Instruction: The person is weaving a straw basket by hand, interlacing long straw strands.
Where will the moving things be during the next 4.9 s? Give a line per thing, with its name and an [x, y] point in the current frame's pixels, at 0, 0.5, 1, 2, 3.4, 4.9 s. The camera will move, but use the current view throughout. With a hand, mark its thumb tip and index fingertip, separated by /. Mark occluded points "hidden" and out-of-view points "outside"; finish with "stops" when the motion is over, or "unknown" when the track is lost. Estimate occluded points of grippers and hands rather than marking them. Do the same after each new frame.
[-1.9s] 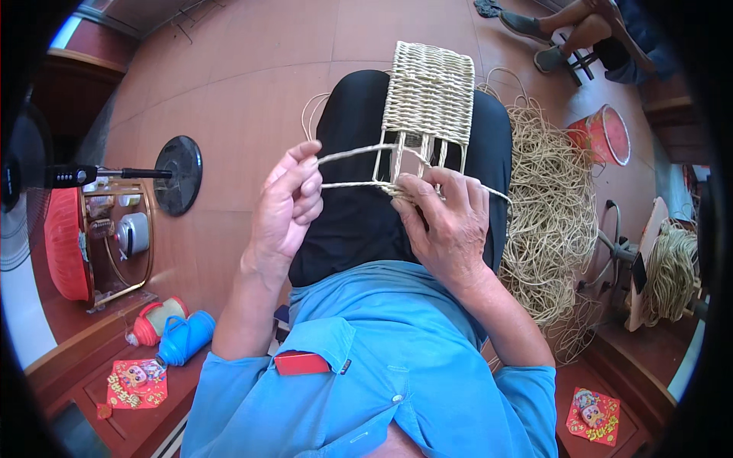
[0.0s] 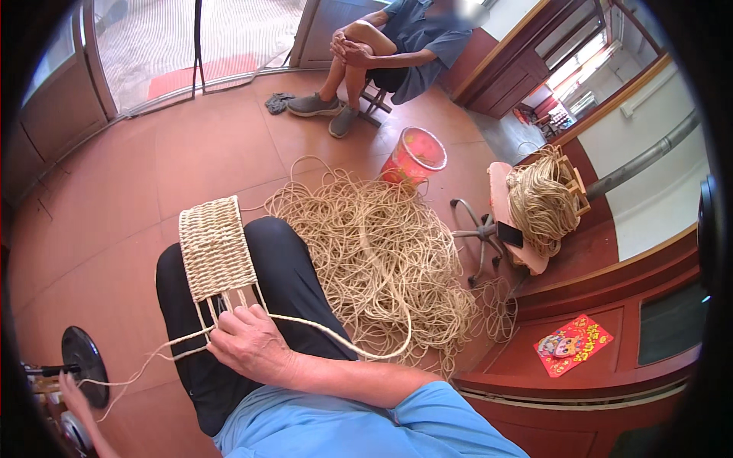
woven straw basket: [221, 273] [238, 272] [231, 277] [236, 275] [235, 276] [244, 266]
long straw weaving strand: [160, 348] [201, 332] [176, 387] [197, 352] [208, 389] [289, 298]
left hand: [77, 359]/[74, 353] [173, 337]/[174, 344] [110, 390]/[105, 399] [194, 356]/[189, 345] [258, 355]/[251, 346] [129, 344]/[139, 343]
right hand: [222, 341]/[234, 339] [225, 344]/[236, 342] [226, 348]/[223, 340] [231, 349]/[223, 341] [227, 340]/[211, 322] [494, 172]/[499, 173]

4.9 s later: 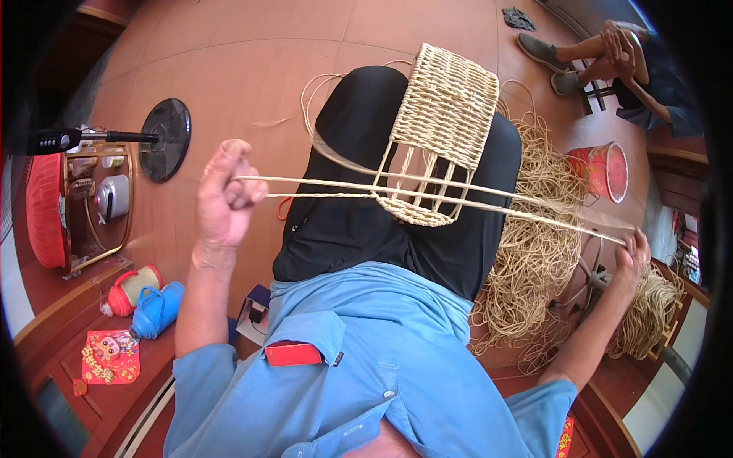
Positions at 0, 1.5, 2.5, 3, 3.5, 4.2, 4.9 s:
long straw weaving strand: [441, 189] [385, 271] [414, 250] [388, 193] [465, 161] [376, 167] [461, 183]
left hand: [227, 150]/[241, 154] [377, 202]/[386, 221] [422, 173]/[424, 163] [346, 204]/[352, 190] [399, 195]/[399, 191] [410, 213]/[400, 204] [417, 227]/[432, 206]
right hand: [639, 226]/[642, 231] [426, 190]/[413, 176] [390, 188]/[362, 161] [442, 215]/[430, 199] [517, 177]/[517, 159] [437, 187]/[451, 125] [480, 207]/[485, 194]

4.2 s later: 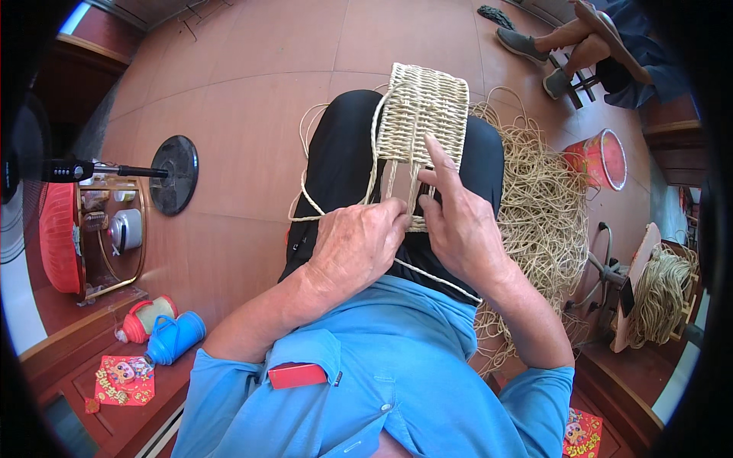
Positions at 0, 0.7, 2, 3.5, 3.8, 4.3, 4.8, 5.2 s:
long straw weaving strand: [371, 183] [454, 192] [436, 191] [453, 213] [455, 214] [501, 236] [504, 264] [439, 226]
left hand: [406, 224]/[397, 217] [413, 237]/[424, 214] [409, 230]/[422, 217] [416, 231]/[431, 212] [433, 226]/[439, 218] [442, 230]/[446, 225] [441, 230]/[445, 227] [425, 210]/[427, 204]
right hand: [430, 197]/[434, 136] [474, 212]/[478, 201] [437, 227]/[448, 166] [471, 224]/[478, 210] [481, 230]/[480, 211] [558, 269]/[564, 265] [573, 295]/[574, 293] [449, 226]/[450, 208]

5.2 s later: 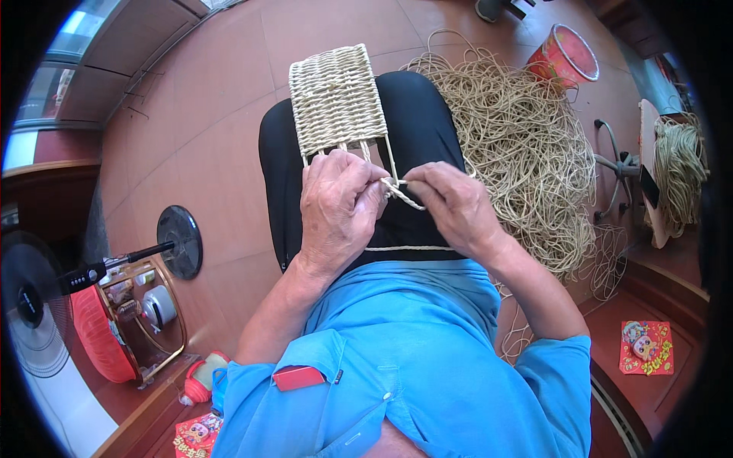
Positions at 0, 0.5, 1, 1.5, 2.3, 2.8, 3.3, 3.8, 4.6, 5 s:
long straw weaving strand: [405, 192] [516, 197] [521, 207] [447, 172] [434, 155] [418, 157] [418, 156] [424, 163] [421, 168] [449, 174]
left hand: [381, 184]/[379, 178] [385, 179]/[382, 176] [380, 175]/[375, 174] [375, 178]/[368, 176] [376, 176]/[370, 174] [376, 173]/[370, 168] [384, 219]/[387, 186] [395, 219]/[396, 210] [411, 191]/[405, 179] [409, 180]/[401, 177]
right hand: [416, 188]/[409, 171] [658, 265]/[657, 274] [664, 276]/[666, 282] [627, 197]/[631, 181] [488, 175]/[474, 150] [418, 197]/[391, 181] [415, 195]/[391, 181] [402, 200]/[394, 185] [425, 178]/[434, 172] [490, 166]/[501, 163]

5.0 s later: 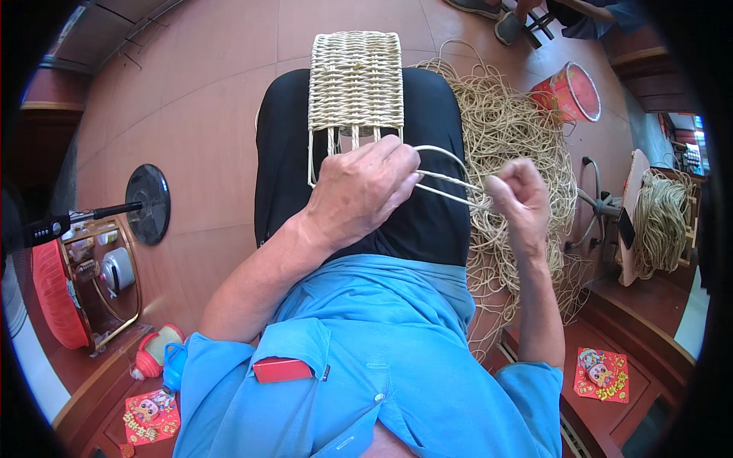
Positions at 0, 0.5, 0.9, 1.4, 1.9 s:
long straw weaving strand: [449, 180] [482, 211] [435, 208] [467, 197] [431, 150]
left hand: [415, 178]/[408, 173] [382, 173]/[372, 179] [375, 171]/[360, 178] [382, 169]/[365, 175] [382, 165]/[363, 168]
right hand: [491, 180]/[501, 180] [635, 288]/[627, 295] [482, 207]/[485, 190] [579, 250]/[579, 242] [573, 239]/[576, 227]

